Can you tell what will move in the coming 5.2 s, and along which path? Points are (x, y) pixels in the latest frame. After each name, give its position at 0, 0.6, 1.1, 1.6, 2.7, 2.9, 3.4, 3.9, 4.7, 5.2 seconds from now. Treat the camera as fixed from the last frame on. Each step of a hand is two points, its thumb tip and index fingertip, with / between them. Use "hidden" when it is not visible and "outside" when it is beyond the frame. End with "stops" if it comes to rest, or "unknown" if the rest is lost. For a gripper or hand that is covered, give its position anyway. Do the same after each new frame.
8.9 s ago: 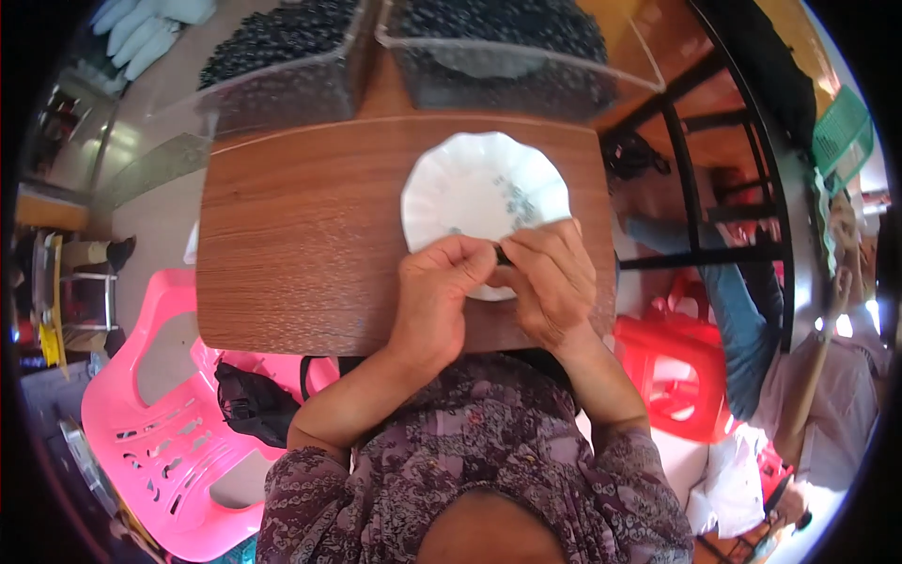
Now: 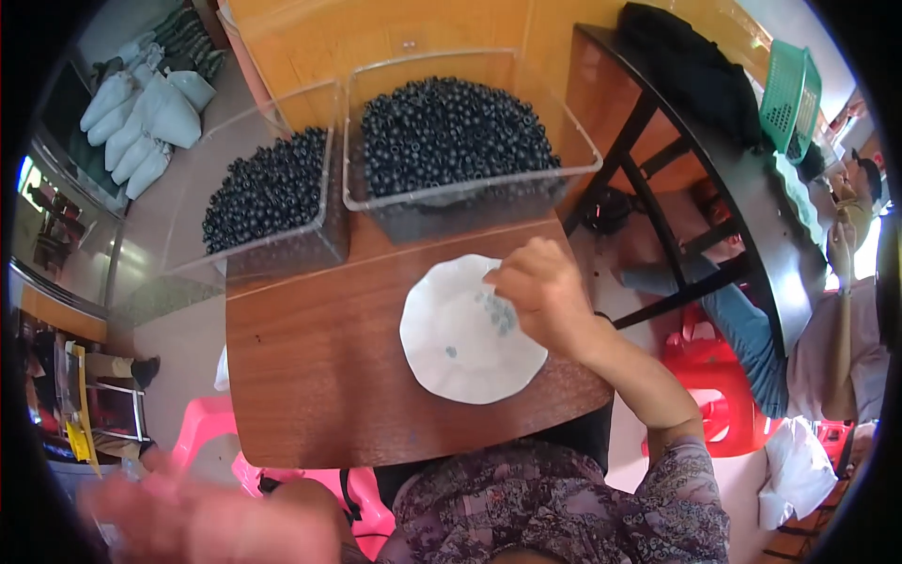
black plastic bead: hidden hidden hidden (435, 323) (469, 373) (475, 374) (483, 378) (477, 364) (466, 330) (466, 326)
small metal spring: hidden hidden hidden (493, 321) (481, 372) (485, 373) (491, 377) hidden hidden hidden
right hand: (510, 290)/(498, 282) (485, 306)/(482, 299) (493, 304)/(485, 298) (504, 329)/(501, 317) (489, 381)/(489, 368) (490, 377)/(493, 368) (500, 379)/(503, 372) (497, 376)/(491, 362) (432, 142)/(418, 139) (435, 150)/(426, 151)

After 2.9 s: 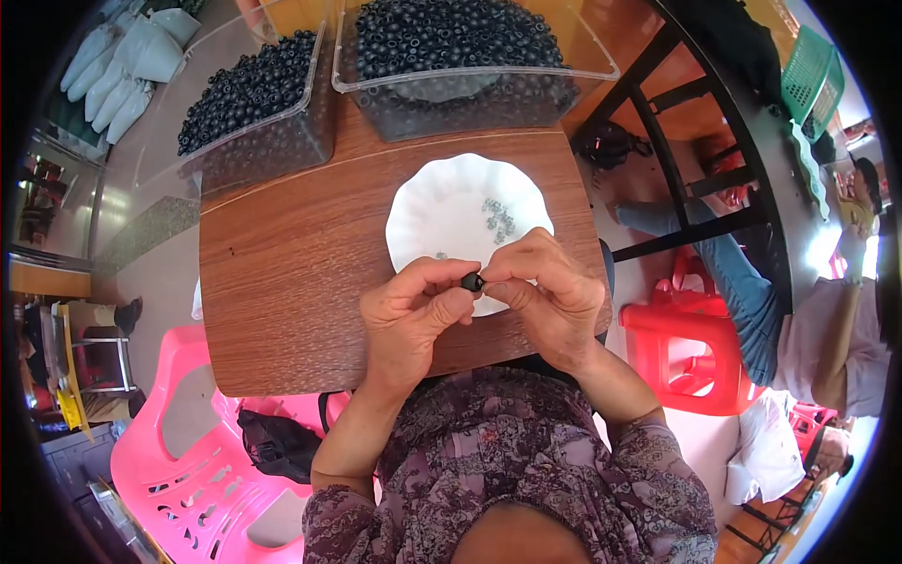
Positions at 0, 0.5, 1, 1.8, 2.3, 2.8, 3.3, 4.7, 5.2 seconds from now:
black plastic bead: (471, 282) (478, 289) (473, 272) (461, 234) (461, 232) (454, 229) (448, 227) (485, 293) (482, 294)
left hand: (471, 295)/(472, 267) (477, 296)/(480, 279) (469, 278)/(476, 264) (453, 235)/(466, 229) (452, 233)/(463, 229) unknown
right hand: (488, 287)/(493, 274) (498, 290)/(504, 280) (495, 287)/(491, 268) (433, 43)/(417, 39) (434, 53)/(424, 53) (425, 64)/(425, 55) (457, 55)/(442, 52) (512, 296)/(507, 279) (509, 303)/(508, 281)

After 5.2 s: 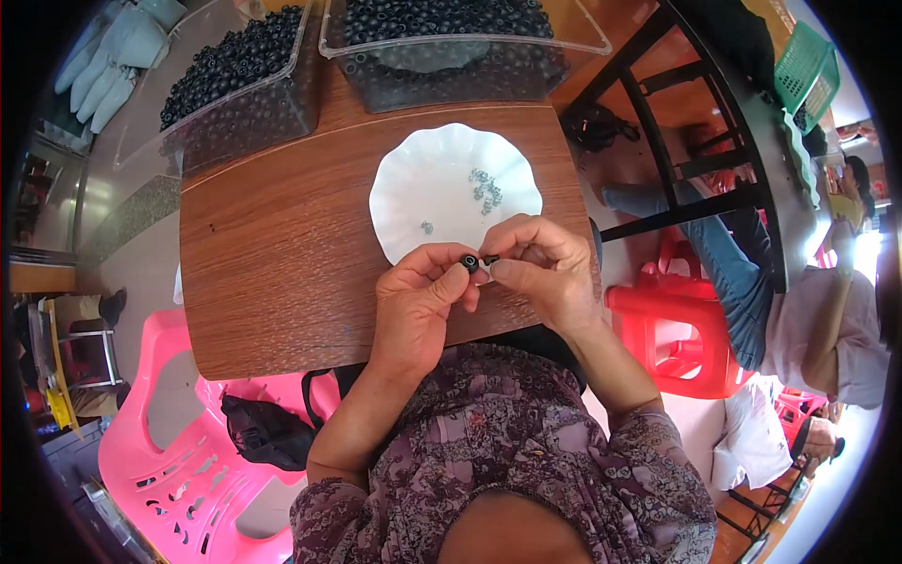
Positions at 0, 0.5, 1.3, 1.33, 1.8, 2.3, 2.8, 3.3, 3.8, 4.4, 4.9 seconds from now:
left hand: (461, 267)/(471, 253) (459, 269)/(466, 254) (460, 268)/(462, 252) (460, 267)/(463, 251) (469, 276)/(472, 257) (471, 278)/(477, 261) (477, 277)/(481, 263) (473, 262)/(480, 254) (466, 267)/(481, 263) (465, 272)/(473, 275) (455, 265)/(466, 261)
right hand: (497, 273)/(496, 250) (492, 277)/(490, 257) (496, 274)/(496, 250) (495, 274)/(496, 249) (490, 274)/(493, 253) (494, 280)/(493, 263) (499, 279)/(492, 261) (495, 280)/(489, 245) (497, 276)/(497, 246) (486, 282)/(490, 254) (478, 276)/(483, 247)

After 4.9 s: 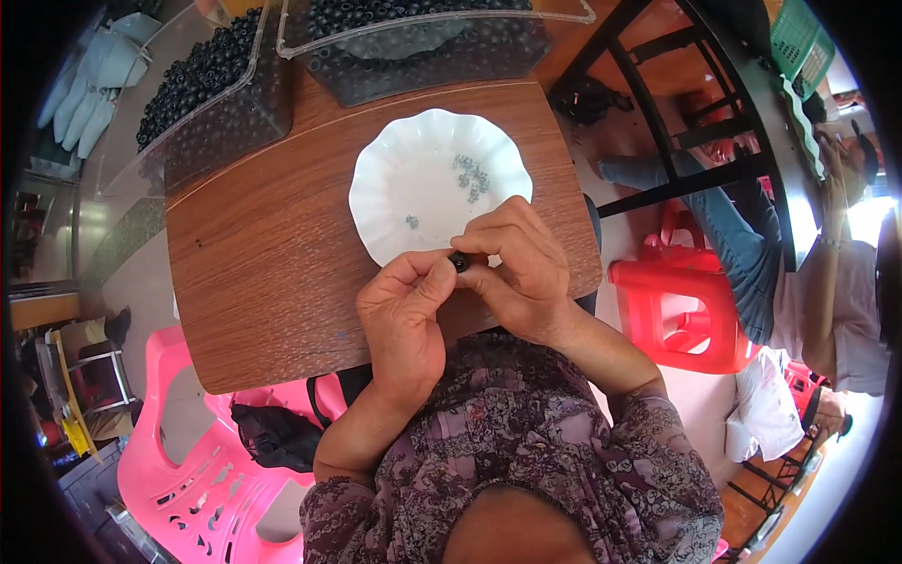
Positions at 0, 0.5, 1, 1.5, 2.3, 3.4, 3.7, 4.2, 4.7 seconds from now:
black plastic bead: (458, 262) (453, 266) (445, 265) (203, 104) hidden hidden hidden hidden hidden
black plastic bead: hidden hidden hidden hidden hidden (390, 189) (390, 226) (385, 253) (357, 262)
left hand: (442, 262)/(453, 255) (429, 267)/(446, 260) (442, 269)/(447, 262) (214, 110)/(204, 93) (232, 115)/(225, 88) (396, 201)/(386, 172) (386, 231)/(390, 206) (370, 254)/(389, 239) (345, 266)/(359, 256)
right hand: (468, 271)/(469, 241) (462, 276)/(464, 249) (456, 275)/(455, 248) (506, 192)/(502, 163) (368, 15)/(360, 8) (399, 185)/(390, 177) (414, 230)/(386, 207) (424, 249)/(400, 222) (449, 227)/(434, 217)

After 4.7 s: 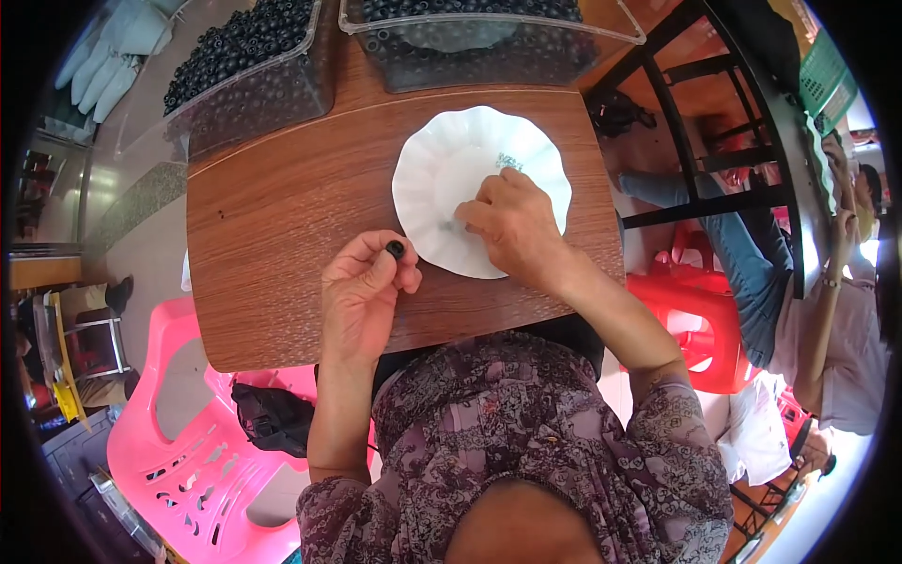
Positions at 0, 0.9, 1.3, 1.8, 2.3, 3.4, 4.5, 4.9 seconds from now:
black plastic bead: (395, 250) (390, 250) (386, 248) (392, 252) (398, 256) (463, 247) (464, 206) (456, 206)
right hand: (482, 224)/(470, 213) (528, 181)/(520, 161) (524, 173)/(515, 155) (507, 157)/(494, 148) (493, 197)/(495, 185) (495, 263)/(477, 240) outside outside

